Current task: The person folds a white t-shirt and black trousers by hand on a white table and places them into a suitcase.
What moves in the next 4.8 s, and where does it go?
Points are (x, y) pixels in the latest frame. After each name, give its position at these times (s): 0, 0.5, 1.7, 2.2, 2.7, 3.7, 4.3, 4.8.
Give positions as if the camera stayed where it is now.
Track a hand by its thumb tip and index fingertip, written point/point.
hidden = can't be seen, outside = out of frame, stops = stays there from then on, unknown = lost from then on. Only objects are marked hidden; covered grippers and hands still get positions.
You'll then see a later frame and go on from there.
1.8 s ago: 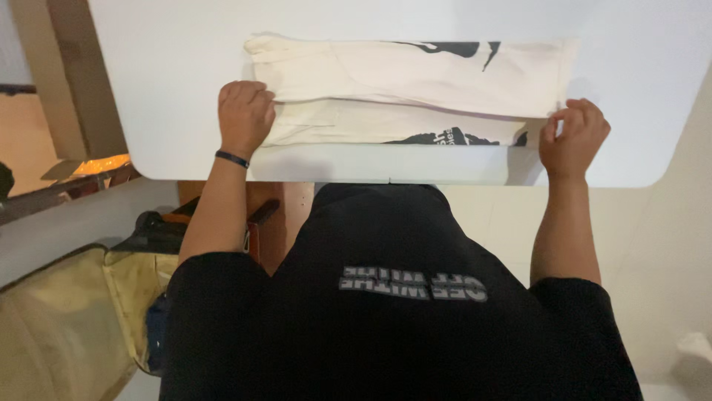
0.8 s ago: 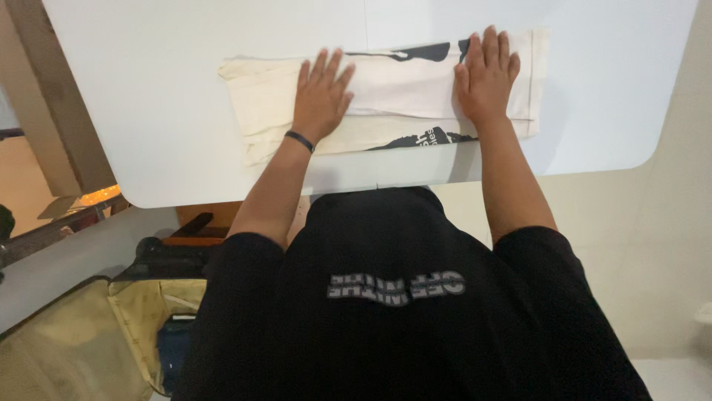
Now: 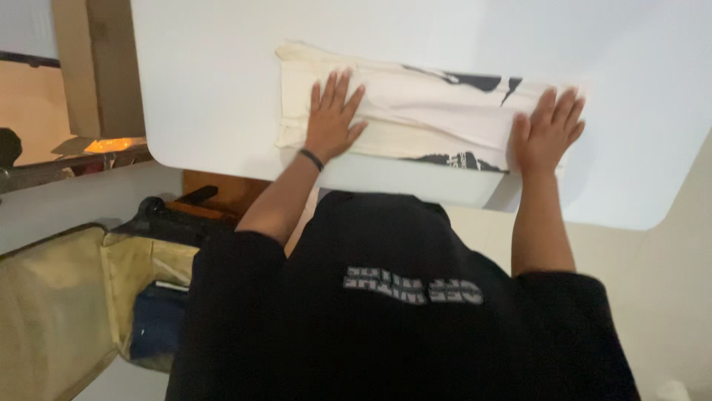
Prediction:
white printed t-shirt: (423, 114) (428, 111) (431, 117) (435, 118) (432, 116) (400, 113) (389, 110) (382, 109)
left hand: (365, 123)/(362, 86) (333, 112)/(318, 82) (440, 117)/(448, 78) (444, 127)/(451, 75) (452, 141)/(467, 108) (481, 123)/(478, 103) (425, 128)/(420, 85) (413, 129)/(398, 85)
right hand: (519, 117)/(552, 93) (557, 132)/(588, 119) (465, 113)/(485, 84) (474, 113)/(501, 84) (569, 130)/(581, 133) (506, 117)/(513, 109) (468, 109)/(477, 86) (453, 109)/(467, 82)

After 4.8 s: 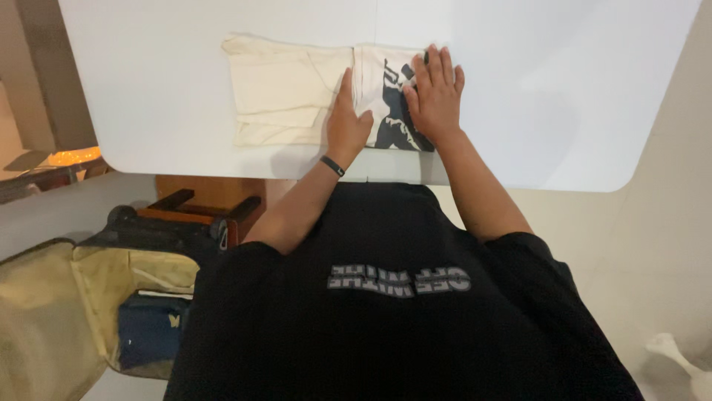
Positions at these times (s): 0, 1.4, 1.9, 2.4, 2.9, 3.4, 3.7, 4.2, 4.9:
white printed t-shirt: (334, 96) (335, 94) (340, 46) (338, 24) (341, 12) (343, 18) (346, 39) (348, 49) (344, 36)
left hand: (367, 113)/(346, 70) (332, 98)/(322, 66) (303, 149)/(285, 127) (349, 145)/(348, 126) (335, 123)/(329, 86) (297, 131)/(313, 115) (317, 149)/(319, 142) (315, 78)/(324, 79) (305, 6)/outside
right hand: (406, 90)/(417, 61) (401, 134)/(406, 124) (431, 17)/outside outside (378, 78)/(381, 42) (398, 128)/(388, 117) (402, 145)/(394, 139) (400, 60)/(385, 56) outside

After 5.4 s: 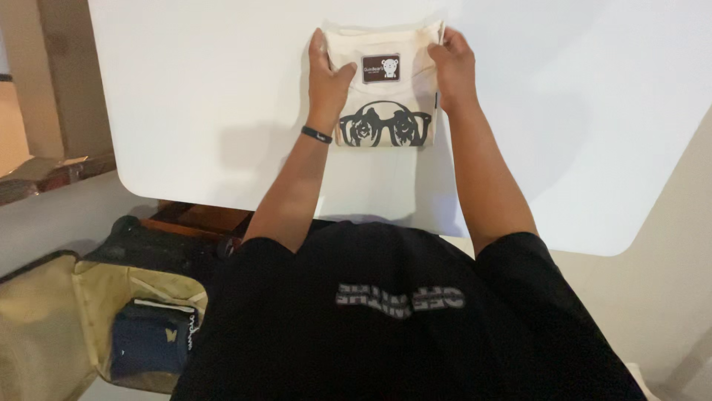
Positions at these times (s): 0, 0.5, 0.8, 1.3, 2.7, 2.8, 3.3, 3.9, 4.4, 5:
white printed t-shirt: (384, 89) (386, 87) (380, 86) (385, 86) (359, 255) (360, 273) (308, 294) (205, 353) (138, 356) (131, 353)
left hand: (353, 69)/(321, 28) (379, 106)/(368, 69) (352, 86)/(340, 53) (375, 83)/(365, 47) (329, 272)/(332, 252) (336, 288)/(338, 269) (280, 324)/(277, 298) (196, 394)/(176, 385) (131, 388)/(111, 389) (124, 392)/(104, 400)
right hand: (433, 52)/(438, 34) (391, 85)/(406, 47) (403, 73)/(418, 37) (392, 68)/(407, 31) (382, 261)/(375, 240) (379, 285)/(368, 263) (321, 307)/(305, 279) (203, 352)/(180, 345) (130, 353)/(107, 346) (134, 346)/(108, 337)

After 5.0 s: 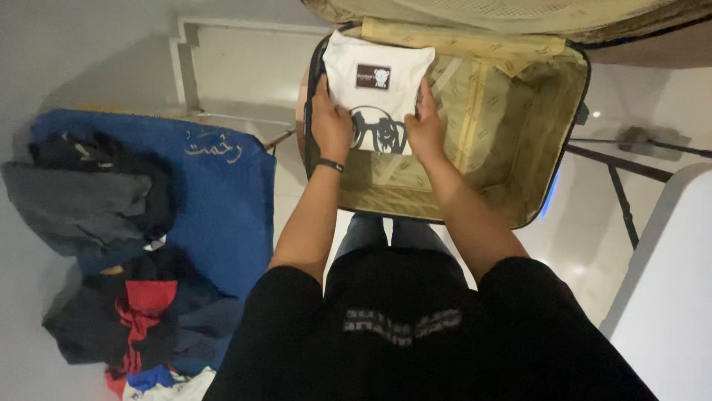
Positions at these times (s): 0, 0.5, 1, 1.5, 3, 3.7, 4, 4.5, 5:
white printed t-shirt: (376, 96) (374, 94) (369, 99) (364, 96) (351, 123) stops
black garment with red stripes: (142, 314) (142, 314) (142, 314) (142, 314) (142, 314) (102, 387) (125, 387) (195, 355) (212, 356)
navy blue garment: (78, 323) (78, 323) (78, 323) (78, 323) (78, 323) (78, 323) (78, 323) (78, 323) (154, 342)
left hand: (336, 107)/(322, 76) (380, 112)/(369, 81) (392, 115)/(371, 82) (385, 143)/(360, 105) (269, 350)/(257, 338) (196, 342)/(202, 335) (141, 365)/(147, 377) (220, 353)/(218, 349) (180, 376)/(183, 365)
right hand: (407, 116)/(425, 78) (424, 118)/(434, 107) (425, 93)/(426, 89) (434, 121)/(414, 109) (267, 320)/(255, 307) (143, 328)/(111, 315) (180, 348)/(177, 352) (175, 293)/(173, 290) (186, 361)/(182, 351)

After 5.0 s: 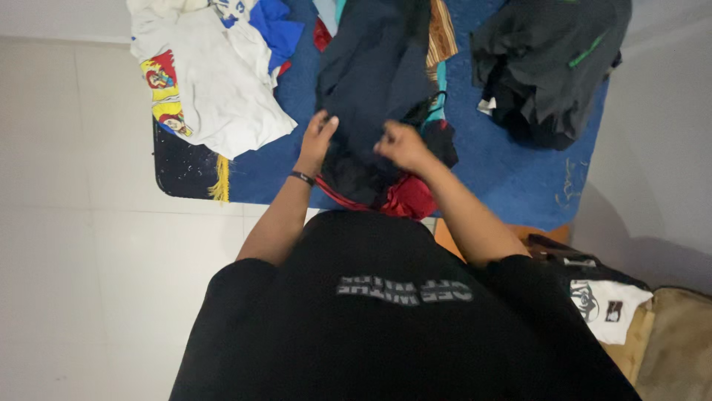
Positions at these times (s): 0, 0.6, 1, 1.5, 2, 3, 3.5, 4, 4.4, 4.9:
black trousers: hidden (382, 56) (378, 46) (358, 113) (397, 152) (481, 246) (474, 322) outside outside outside
navy blue garment: (373, 87) (346, 144) (338, 145) (312, 112) (312, 112) (312, 112) (312, 112) hidden hidden hidden
left hand: (334, 124)/(329, 115) (316, 149)/(312, 146) (292, 147)/(268, 134) (336, 97)/(349, 98) (354, 97)/(385, 94) (482, 151)/(499, 166) (508, 217)/(510, 231) (497, 341)/(495, 348) outside outside
right hand: (378, 148)/(385, 140) (411, 96)/(414, 87) (397, 83)/(410, 68) (388, 207)/(367, 189) (479, 227)/(470, 209) (522, 393)/(529, 369) outside outside outside outside

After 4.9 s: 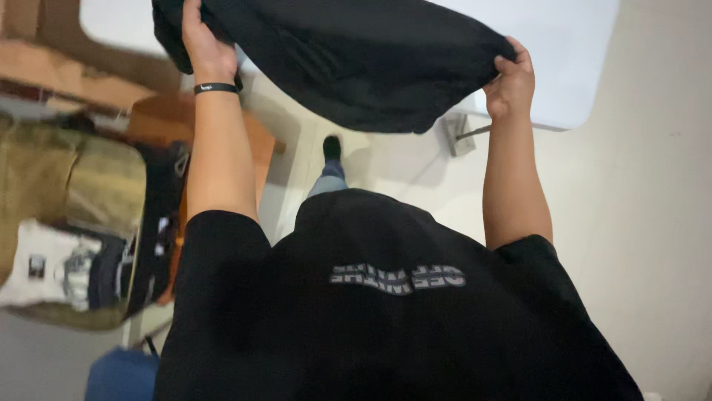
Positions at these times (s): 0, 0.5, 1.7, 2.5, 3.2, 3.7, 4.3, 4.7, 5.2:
black trousers: (345, 58) outside outside outside outside outside (392, 2) outside outside
right hand: (500, 60)/(508, 38) outside (470, 31)/(466, 29) (453, 7)/(441, 11) outside outside (446, 64)/(442, 64) (417, 4)/outside outside

